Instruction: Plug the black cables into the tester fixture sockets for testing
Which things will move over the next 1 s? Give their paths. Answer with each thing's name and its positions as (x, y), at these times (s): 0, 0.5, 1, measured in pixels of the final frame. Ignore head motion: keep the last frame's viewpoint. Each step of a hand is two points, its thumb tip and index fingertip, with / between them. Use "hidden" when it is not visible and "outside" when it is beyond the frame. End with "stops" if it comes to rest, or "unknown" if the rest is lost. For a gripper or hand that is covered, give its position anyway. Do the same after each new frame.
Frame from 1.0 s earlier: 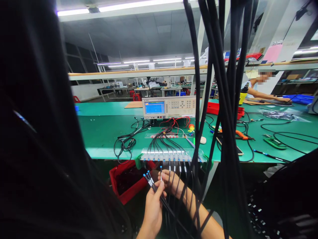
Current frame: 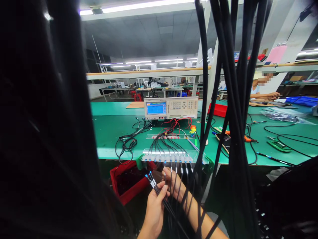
left hand: (167, 185)/(167, 181) (161, 183)/(163, 180) (160, 184)/(164, 181)

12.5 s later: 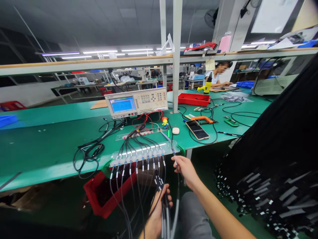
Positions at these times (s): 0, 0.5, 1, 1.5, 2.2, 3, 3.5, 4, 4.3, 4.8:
bundle of black cables: (164, 202) (167, 201) (165, 195) (167, 196) (169, 198) (165, 198) (167, 198) stops
black cable with white label: hidden hidden hidden hidden (172, 177) (176, 164) (177, 163) (177, 163) (177, 162) (177, 170)
left hand: (166, 186)/(168, 186) (170, 185)/(172, 184) (167, 186)/(171, 186) (169, 186)/(171, 185) (172, 184)/(172, 184) (165, 180)/(167, 177) (167, 181)/(170, 179) unknown
right hand: (174, 155)/(171, 159) (174, 153)/(172, 156) (172, 152)/(170, 156) (172, 151)/(171, 156) (169, 167)/(171, 173) (174, 154)/(171, 156) (174, 153)/(171, 155) (173, 151)/(171, 156) (172, 153)/(172, 158) (173, 159)/(171, 161)

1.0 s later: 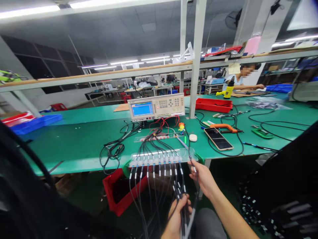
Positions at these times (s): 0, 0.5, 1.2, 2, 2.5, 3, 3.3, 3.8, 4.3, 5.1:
black cable with white label: hidden hidden (190, 187) (195, 173) (196, 171) (196, 172) (195, 171) (195, 179) (196, 173) (196, 171)
left hand: (185, 195)/(188, 196) (186, 195)/(188, 195) (190, 194)/(190, 194) (183, 188)/(184, 185) (184, 190)/(187, 188) unknown
right hand: (191, 159)/(188, 163) (191, 158)/(189, 164) (188, 175)/(190, 182) (193, 162)/(189, 164) (193, 160)/(189, 163) (191, 158)/(189, 163) (191, 160)/(190, 165) (192, 167)/(190, 168) (193, 161)/(190, 163) (192, 160)/(190, 161)

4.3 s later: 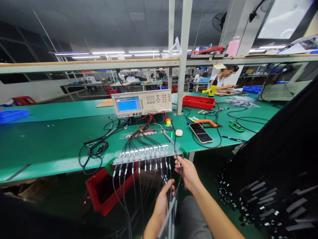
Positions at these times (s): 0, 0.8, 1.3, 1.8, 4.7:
bundle of black cables: (169, 197) (168, 198) (165, 192) stops
right hand: (177, 155)/(175, 157) (177, 154)/(175, 155) (196, 153)/(198, 164) (194, 134)/(204, 130) (175, 156)/(172, 159)

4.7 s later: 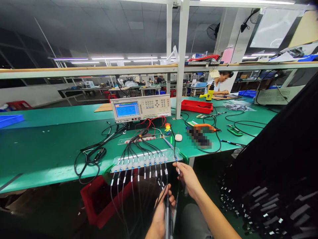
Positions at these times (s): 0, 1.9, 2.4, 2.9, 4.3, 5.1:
bundle of black cables: (167, 202) (166, 200) (172, 204) (169, 206) (168, 209) (169, 206)
left hand: (168, 187)/(169, 185) (167, 187)/(168, 189) (179, 196)/(180, 197) (174, 191)/(175, 193) (168, 192)/(172, 188) (172, 192)/(173, 191)
right hand: (176, 162)/(173, 165) (174, 159)/(173, 167) (184, 174)/(180, 180) unknown

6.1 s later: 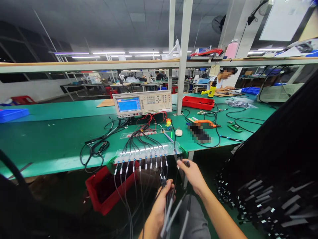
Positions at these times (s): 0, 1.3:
left hand: (172, 183)/(172, 181) (164, 183)/(169, 179)
right hand: (176, 161)/(179, 169) (177, 152)/(174, 157)

